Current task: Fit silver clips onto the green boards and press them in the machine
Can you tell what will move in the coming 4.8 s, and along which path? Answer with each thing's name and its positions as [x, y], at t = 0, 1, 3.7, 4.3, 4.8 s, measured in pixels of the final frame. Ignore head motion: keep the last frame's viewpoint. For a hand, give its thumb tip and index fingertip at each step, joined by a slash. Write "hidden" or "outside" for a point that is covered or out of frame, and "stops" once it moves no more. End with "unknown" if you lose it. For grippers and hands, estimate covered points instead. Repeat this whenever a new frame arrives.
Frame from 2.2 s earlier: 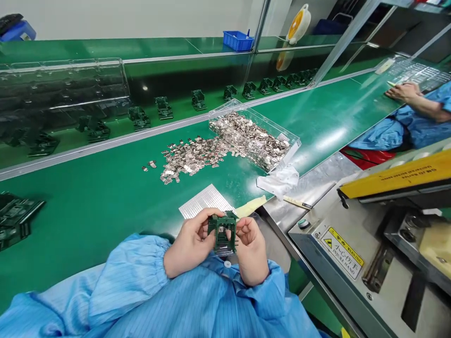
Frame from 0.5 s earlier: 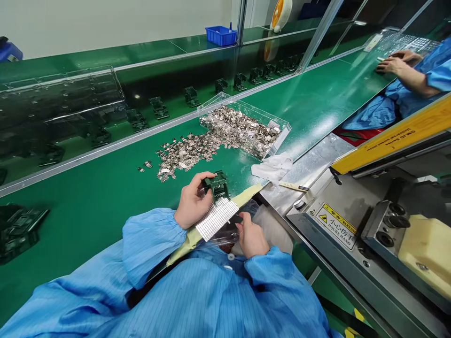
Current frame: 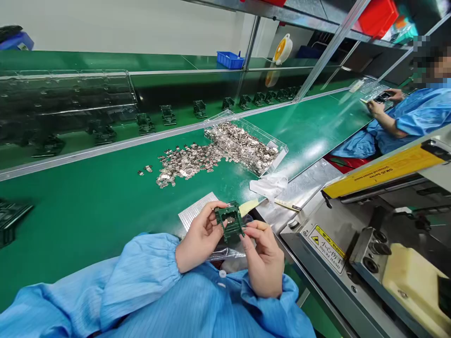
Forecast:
green board: [230, 222] outside hidden hidden hidden
green board: [168, 115] [168, 115] hidden [175, 105] [116, 134]
green board: [199, 108] [199, 108] [199, 108] [172, 121] [149, 131]
left hand: [231, 223]/[228, 209] outside [176, 110]/[174, 104] [184, 105]/[178, 105] [129, 133]/[110, 132]
right hand: [244, 236]/[241, 234] outside unknown

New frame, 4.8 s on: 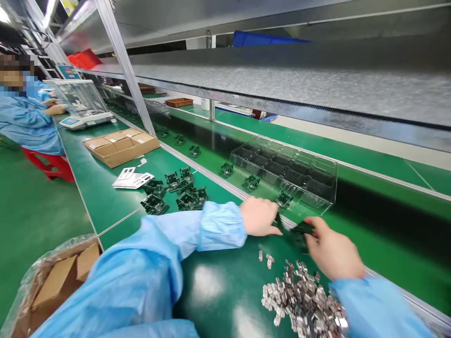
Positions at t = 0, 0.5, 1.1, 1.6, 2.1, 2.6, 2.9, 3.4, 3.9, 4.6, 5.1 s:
green board: [284, 199] [284, 199] [274, 195] [268, 207] [272, 213] [279, 290] outside outside outside outside hidden
green board: [278, 223] [218, 212] stops
green board: [302, 235] [236, 213] stops
green board: [251, 183] [251, 183] [257, 183] [230, 186] [226, 190] [226, 190] [226, 190] [226, 190] [226, 190] [226, 190] hidden
green board: [225, 170] hidden hidden [215, 191] [212, 187] [212, 187] [212, 187] [212, 187] [212, 187] [212, 187] hidden
left hand: [289, 234]/[274, 214] [240, 185]/[239, 173] [252, 189]/[262, 174] [232, 194]/[234, 182] [223, 289]/[237, 276] [255, 316]/[268, 264] outside outside outside outside unknown
right hand: [309, 235]/[306, 223] [265, 207]/[266, 199] [269, 200]/[274, 189] [273, 208]/[264, 204] [271, 225]/[271, 200] [299, 265]/[277, 279] outside outside outside unknown

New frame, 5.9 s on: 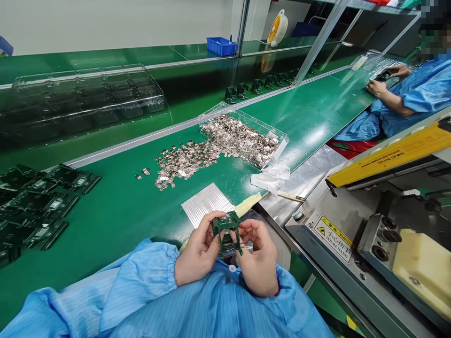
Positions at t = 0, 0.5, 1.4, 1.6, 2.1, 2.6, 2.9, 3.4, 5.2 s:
green board: hidden hidden outside outside outside outside outside outside [312, 261]
green board: [228, 233] [227, 237] [205, 191] [209, 188] [214, 192] [229, 213] [235, 217] [236, 218] outside
sheet of silver strips: [206, 205] [206, 205] [206, 205] [206, 205] [221, 226] [207, 208] stops
left hand: [224, 234]/[226, 216] [227, 238]/[228, 222] [213, 202]/[208, 185] [211, 194]/[209, 177] [215, 201]/[214, 184] [232, 218]/[227, 202] [231, 222]/[229, 205] [230, 224]/[229, 207] [311, 277]/[322, 246]
right hand: [234, 232]/[239, 227] [230, 240]/[241, 230] [250, 234]/[242, 234] [242, 232]/[232, 237] [235, 233]/[228, 240] [249, 234]/[246, 231] [239, 225]/[238, 225] [232, 220]/[233, 224] outside

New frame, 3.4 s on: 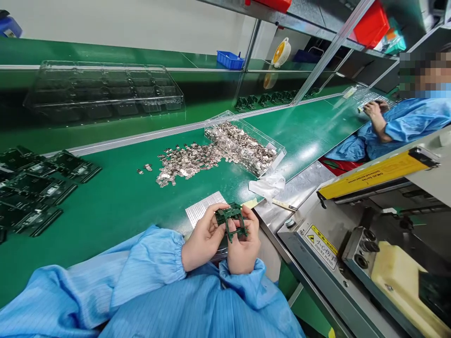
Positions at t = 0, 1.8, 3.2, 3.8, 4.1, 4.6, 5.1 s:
green board: [436, 299] [301, 265] [199, 94] [206, 112] stops
green board: [232, 222] [438, 296] stops
sheet of silver strips: [204, 208] [204, 208] [204, 208] [216, 223] [210, 220] [212, 216] [217, 221]
left hand: [228, 224]/[229, 208] [301, 280]/[311, 252] [207, 102]/[201, 91] [217, 240]/[221, 203] [212, 231]/[209, 194] [210, 223]/[207, 194] [206, 240]/[217, 231]
right hand: [231, 221]/[231, 225] outside [257, 225]/[253, 224] [225, 229]/[223, 228] [222, 236]/[219, 237] [226, 233]/[219, 231] [240, 237]/[228, 230]

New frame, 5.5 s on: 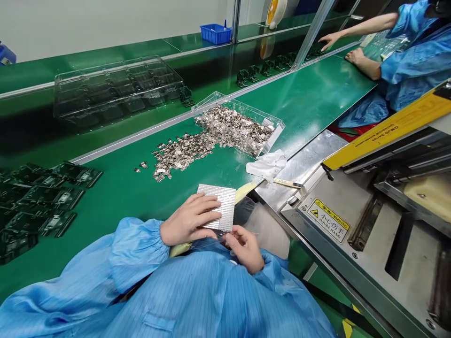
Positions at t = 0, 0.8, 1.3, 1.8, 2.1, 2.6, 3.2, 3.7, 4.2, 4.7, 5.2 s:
green board: [62, 197] [62, 197] [62, 197] [62, 197] [62, 197] [62, 197] [62, 197] [62, 197] [62, 197] [50, 197] [127, 201]
sheet of silver strips: [217, 207] [218, 203] [216, 204] [215, 205] [215, 206] [214, 206] [214, 205] [205, 211] [204, 202] [197, 199] [197, 199]
small silver clip: hidden hidden hidden hidden hidden hidden hidden hidden [227, 163] [225, 169] [221, 178]
left hand: [215, 239]/[223, 216] [221, 235]/[235, 226] [224, 230]/[236, 223] [221, 230]/[235, 224] [219, 228]/[234, 225] [219, 228]/[234, 224] [222, 227]/[233, 212] [203, 241]/[216, 229] [186, 221]/[196, 211] [53, 197]/[29, 187] [123, 206]/[111, 185]
right hand: [225, 234]/[223, 237] [220, 230]/[217, 229] [223, 227]/[226, 240] [223, 229]/[224, 240] [226, 229]/[226, 242] [219, 231]/[221, 237] [236, 224]/[232, 226] [228, 167]/[225, 166] [229, 160]/[230, 163] [223, 160]/[227, 159] [230, 167]/[228, 167]

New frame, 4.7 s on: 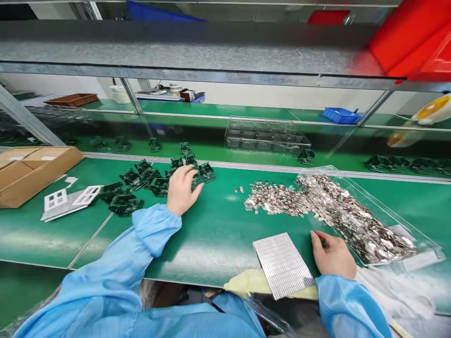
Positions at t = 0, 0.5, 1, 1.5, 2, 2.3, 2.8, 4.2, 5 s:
green board: [192, 178] [219, 209] [223, 226] [292, 284] [291, 299] [289, 304] [283, 304] [297, 253] [295, 256]
sheet of silver strips: [283, 265] [283, 265] [283, 265] [283, 265] [283, 265] [283, 265] [283, 265] [298, 288] [300, 289]
small silver clip: [317, 248] [316, 257] [316, 270] [324, 330] hidden hidden hidden hidden hidden
left hand: [200, 183]/[198, 172] [225, 215]/[227, 196] [229, 239]/[226, 209] [301, 306]/[298, 267] [294, 307]/[302, 282] [293, 303]/[303, 287] [291, 307]/[296, 294] [289, 257]/[300, 246] [287, 259]/[298, 247]
right hand: [313, 234]/[314, 235] [318, 247]/[317, 246] [324, 265]/[321, 267] outside/[325, 324] [305, 307]/[304, 314] [308, 308]/[304, 310] [299, 306]/[303, 318] [289, 312]/[276, 318] [293, 317]/[278, 314]

